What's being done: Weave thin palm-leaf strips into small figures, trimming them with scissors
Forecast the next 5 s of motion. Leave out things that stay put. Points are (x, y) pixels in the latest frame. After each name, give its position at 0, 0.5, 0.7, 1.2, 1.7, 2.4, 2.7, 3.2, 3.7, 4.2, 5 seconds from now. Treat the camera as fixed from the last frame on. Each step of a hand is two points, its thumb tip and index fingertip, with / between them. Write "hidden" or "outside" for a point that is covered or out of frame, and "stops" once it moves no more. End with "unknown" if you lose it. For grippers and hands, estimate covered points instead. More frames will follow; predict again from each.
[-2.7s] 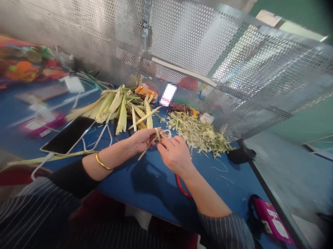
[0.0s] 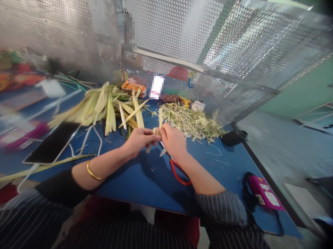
woven palm-leaf strip figure: (157, 133) (151, 127) (151, 127) (156, 130) (156, 130) (153, 128) (154, 128) (156, 130) (156, 131) (157, 135) (160, 140)
left hand: (161, 137)/(159, 139) (155, 127)/(154, 127) (155, 127)/(155, 127) (158, 132)/(160, 134) (158, 134)/(158, 134) (156, 129)/(155, 129) (156, 129)/(156, 128) (158, 134)/(158, 133) (156, 134)/(156, 136) (154, 138)/(156, 140) (158, 142)/(157, 146)
right hand: (161, 128)/(163, 132) (161, 132)/(159, 132) (157, 132)/(156, 135) (161, 129)/(166, 134) (162, 131)/(162, 133) (167, 134)/(165, 128) (169, 136)/(161, 133) (164, 124)/(163, 127) (161, 132)/(164, 139) (160, 131)/(157, 134) (163, 134)/(163, 136)

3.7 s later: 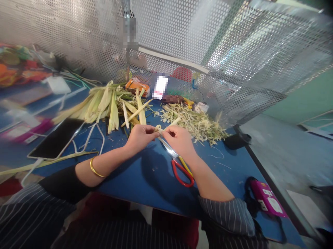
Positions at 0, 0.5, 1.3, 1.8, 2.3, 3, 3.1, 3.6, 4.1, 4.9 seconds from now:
woven palm-leaf strip figure: (159, 131) (160, 135) (163, 141) (164, 147) (164, 145) (159, 132) (159, 133) (161, 140) (157, 132) (157, 130)
left hand: (159, 134)/(159, 136) (157, 138)/(159, 140) (161, 142)/(159, 146) (162, 149)/(161, 154) (163, 148)/(166, 151) (164, 135)/(164, 138) (164, 137)/(163, 141) (167, 143)/(159, 150) (163, 132)/(161, 135) (161, 129)/(159, 136)
right hand: (164, 132)/(167, 139) (163, 131)/(160, 134) (166, 134)/(166, 136) (166, 129)/(167, 133) (173, 123)/(172, 126) (180, 120)/(180, 119) (173, 124)/(172, 129) (171, 132)/(173, 137) (164, 145)/(163, 147) (146, 154)/(150, 161)

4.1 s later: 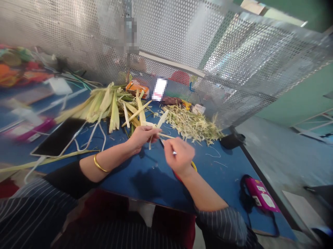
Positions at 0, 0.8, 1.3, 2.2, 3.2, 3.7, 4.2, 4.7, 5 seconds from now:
woven palm-leaf strip figure: (157, 131) (157, 129) (159, 130) (158, 131) (164, 144) (167, 147) (165, 140) (164, 138) (165, 142)
left hand: (162, 130)/(160, 134) (161, 127)/(158, 134) (162, 130)/(161, 134) (162, 132)/(161, 133) (168, 145)/(162, 152) (171, 148)/(168, 155) (168, 139)/(168, 143) (166, 132)/(167, 143) (168, 140)/(168, 146)
right hand: (164, 143)/(163, 145) (147, 151)/(150, 158) (146, 154)/(150, 161) (171, 133)/(167, 142) (172, 132)/(172, 134) (168, 135)/(168, 137) (179, 129)/(178, 128) (171, 134)/(171, 136) (170, 135)/(169, 137)

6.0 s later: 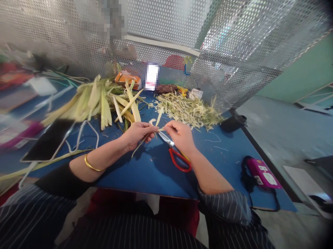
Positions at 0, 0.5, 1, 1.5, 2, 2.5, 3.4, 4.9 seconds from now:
left hand: (159, 128)/(156, 133) (154, 121)/(157, 126) (156, 128)/(156, 129) (159, 130)/(156, 132) (159, 127)/(157, 135) (162, 135)/(158, 140) (160, 130)/(157, 136) (155, 129)/(155, 129)
right hand: (165, 128)/(165, 132) (168, 126)/(166, 119) (154, 142)/(151, 142) (163, 129)/(161, 130) (165, 127)/(160, 132) (162, 128)/(160, 134) (160, 134)/(162, 136) (153, 144)/(148, 141)

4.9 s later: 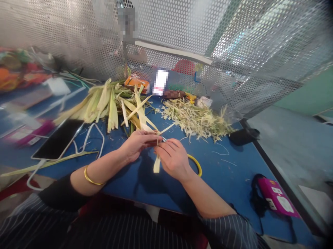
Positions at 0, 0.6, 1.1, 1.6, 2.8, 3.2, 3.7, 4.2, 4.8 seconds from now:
woven palm-leaf strip figure: (158, 136) (161, 138) (166, 139) (163, 142) (164, 153) (162, 152) (158, 140) stops
left hand: (161, 138)/(161, 137) (162, 138)/(163, 141) (159, 134)/(160, 130) (166, 142)/(166, 147) (169, 160)/(165, 165) (167, 149)/(165, 159) (161, 135)/(157, 147) (160, 140)/(164, 141) (165, 143)/(166, 144)
right hand: (157, 152)/(152, 149) (167, 139)/(165, 136) (174, 135)/(172, 137) (168, 139)/(166, 141) (162, 145)/(163, 149) (171, 141)/(171, 143) (164, 151)/(164, 153) (167, 149)/(165, 149) (154, 155)/(150, 155)

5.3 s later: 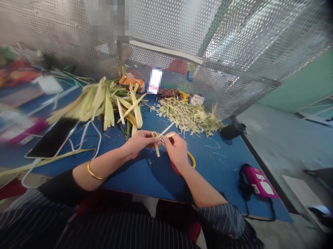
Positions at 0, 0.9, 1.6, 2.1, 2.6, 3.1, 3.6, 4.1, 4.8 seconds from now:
woven palm-leaf strip figure: (157, 136) (159, 140) (156, 132) (158, 135) (159, 137) (163, 148) (163, 146) (159, 137) (153, 130)
left hand: (162, 139)/(162, 140) (160, 142)/(161, 144) (159, 135)/(158, 134) (160, 139)/(160, 137) (159, 140)/(160, 140) (159, 150)/(161, 155) (165, 150)/(159, 156) (162, 138)/(159, 145) (157, 128)/(158, 130)
right hand: (164, 137)/(164, 140) (166, 138)/(163, 139) (168, 138)/(167, 133) (168, 135)/(167, 137) (163, 139)/(163, 138) (166, 137)/(166, 140) (171, 134)/(170, 136) (171, 131)/(169, 133) (156, 144)/(154, 145)

